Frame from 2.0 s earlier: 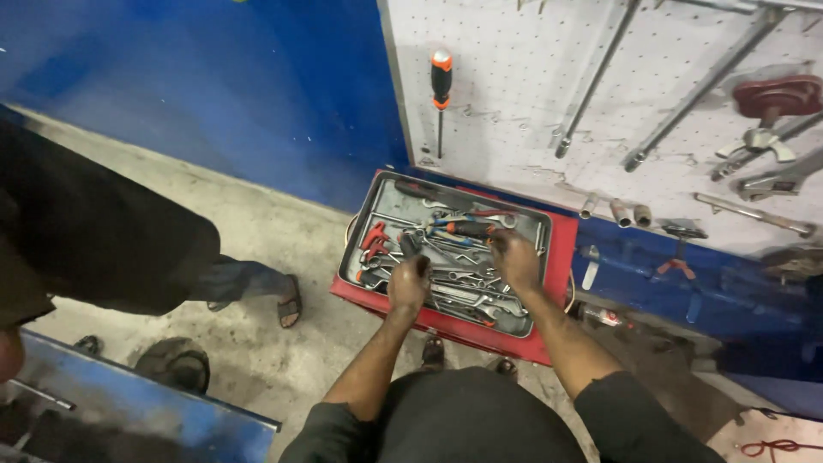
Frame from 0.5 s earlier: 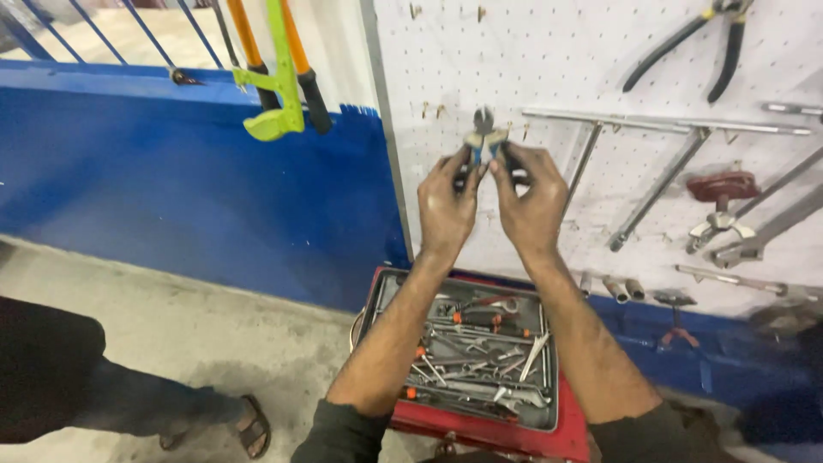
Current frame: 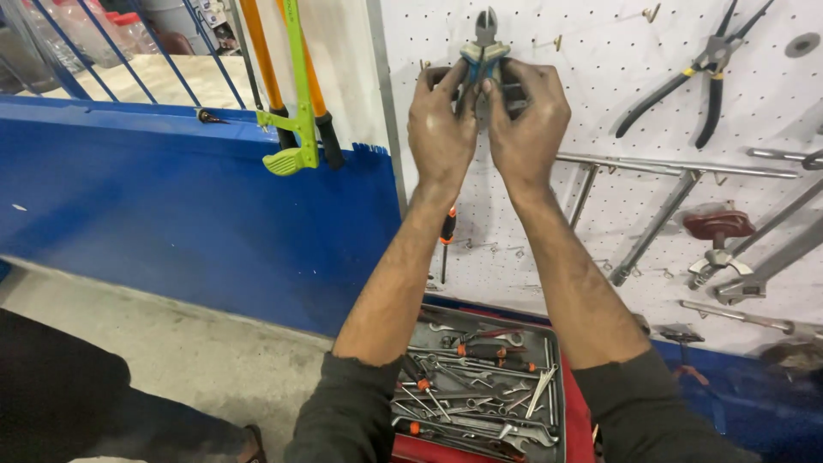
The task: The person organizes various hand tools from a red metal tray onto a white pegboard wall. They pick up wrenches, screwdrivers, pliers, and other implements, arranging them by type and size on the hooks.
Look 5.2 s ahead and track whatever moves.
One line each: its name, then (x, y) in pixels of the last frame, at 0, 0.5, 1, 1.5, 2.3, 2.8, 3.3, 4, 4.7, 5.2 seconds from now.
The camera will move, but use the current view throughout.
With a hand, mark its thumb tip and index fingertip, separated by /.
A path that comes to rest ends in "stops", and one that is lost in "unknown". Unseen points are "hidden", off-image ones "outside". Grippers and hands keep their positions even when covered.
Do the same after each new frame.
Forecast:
blue and cream handled cutting pliers: (485, 59) (475, 127) hidden hidden hidden hidden hidden hidden hidden hidden
worn black and orange screwdriver: (476, 351) (476, 351) (476, 351) (476, 351) (466, 346) (507, 255) (527, 229) (488, 242) stops
long black and orange screwdriver: (409, 426) (409, 426) (409, 426) (409, 426) (409, 426) (409, 426) (409, 426) (409, 426) (409, 426) (386, 422)
left hand: (482, 82)/(464, 59) (460, 187)/(462, 171) (419, 374)/(417, 363) (401, 418)/(401, 404) (420, 383)/(419, 363) (439, 327)/(439, 322) (468, 279)/(466, 278) (469, 239)/(476, 248) (426, 347)/(418, 346) (367, 387)/(364, 385)
right hand: (489, 78)/(502, 62) (484, 178)/(491, 176) (455, 374)/(455, 368) (429, 395)/(432, 395) (483, 351)/(482, 331) (523, 242)/(533, 230) (550, 211)/(559, 203) (480, 229)/(495, 212) (433, 398)/(442, 392) (396, 436)/(407, 420)

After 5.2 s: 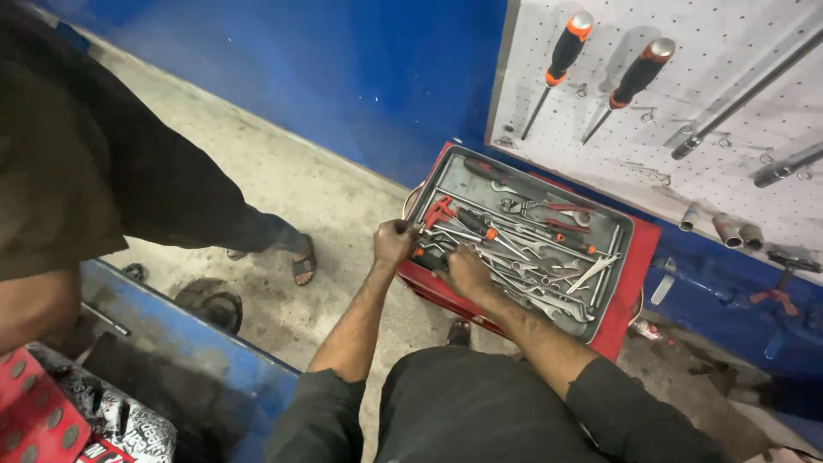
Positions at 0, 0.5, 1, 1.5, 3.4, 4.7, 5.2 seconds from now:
long black and orange screwdriver: (432, 262) (586, 121) outside outside outside outside outside
left hand: (415, 227)/(412, 224) (489, 177)/(482, 176) (576, 102)/(574, 94) (579, 100)/(578, 90) stops
right hand: (436, 275)/(448, 264) (559, 124)/(587, 109) outside outside outside outside outside

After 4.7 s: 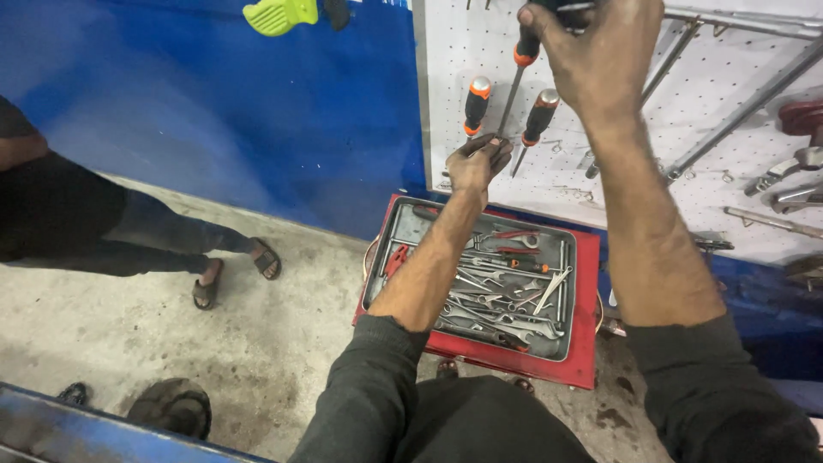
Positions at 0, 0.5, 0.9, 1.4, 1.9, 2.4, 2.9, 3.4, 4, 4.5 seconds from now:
long black and orange screwdriver: (529, 41) (501, 64) (529, 43) (534, 50) (541, 33) (531, 45) (533, 46) (530, 45) (541, 47) (543, 45)
right hand: (523, 5)/outside (486, 42)/(511, 12) (517, 20)/outside outside/(538, 4) outside outside outside outside/(539, 1) outside outside

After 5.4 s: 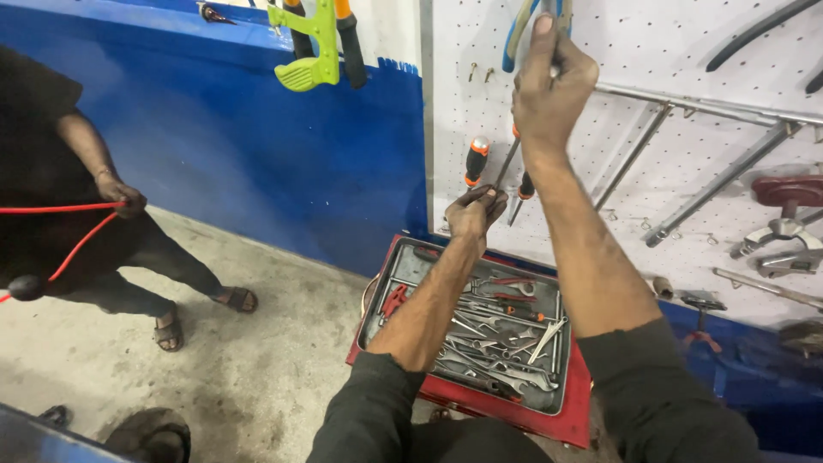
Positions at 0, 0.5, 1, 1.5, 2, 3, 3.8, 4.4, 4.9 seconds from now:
long black and orange screwdriver: (523, 123) (531, 126) (532, 130) (520, 130) (531, 137) (516, 135) (510, 130) (515, 136) (547, 121)
right hand: (545, 27)/(523, 75) (549, 41)/(537, 85) (549, 45)/(528, 76) (529, 47)/(508, 74) (563, 36)/(536, 74) (526, 46)/(528, 98) (477, 57)/(491, 99) (481, 100)/(514, 127) (587, 2)/(578, 64)

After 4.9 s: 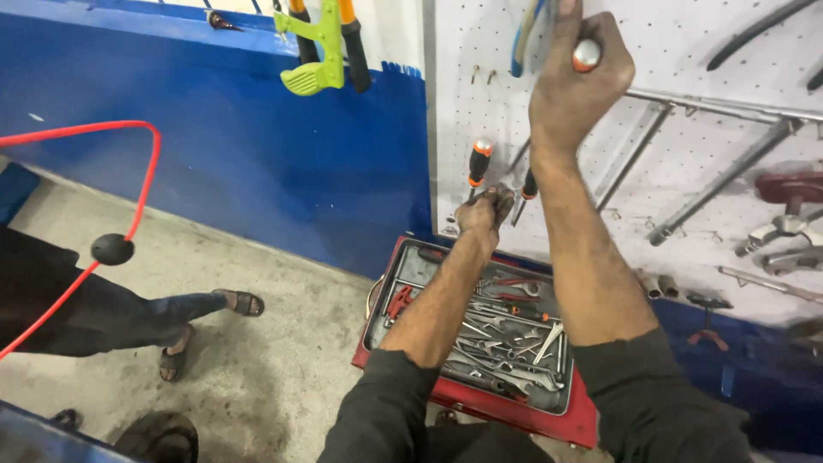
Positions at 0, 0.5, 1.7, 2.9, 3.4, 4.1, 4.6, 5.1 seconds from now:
long black and orange screwdriver: (547, 118) (541, 126) (501, 174) stops
black and orange screwdriver: hidden hidden hidden (449, 319) (528, 245) (612, 165) (568, 190) (563, 191)
left hand: (497, 189)/(497, 189) (492, 190)/(494, 190) (491, 187)/(492, 188) (436, 312)/(425, 314) (518, 246)/(514, 247) (561, 197)/(560, 200) (528, 257)/(523, 257) (493, 275)/(488, 278)
right hand: outside/(576, 61) (564, 31)/(558, 81) (489, 141)/(505, 137) (447, 328)/(445, 314) (517, 258)/(535, 244) (596, 172)/(611, 165) (551, 196)/(571, 192) (548, 201)/(566, 197)

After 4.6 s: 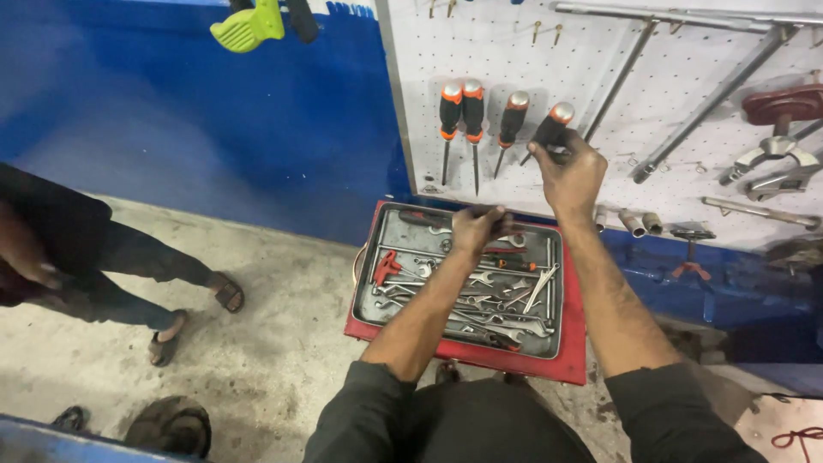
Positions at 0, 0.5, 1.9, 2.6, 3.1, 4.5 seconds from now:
black and orange screwdriver: (548, 132) (543, 134) (633, 140) (579, 134) stops
left hand: (511, 208)/(505, 209) (476, 230)/(471, 234) (542, 198)/(538, 197) (478, 222)/(474, 224) (459, 254)/(453, 254) (432, 296)/(427, 294)
right hand: (530, 141)/(551, 134) (526, 147)/(545, 140) (609, 142)/(622, 141) (564, 150)/(585, 144) (522, 214)/(534, 215) (461, 237)/(460, 232)

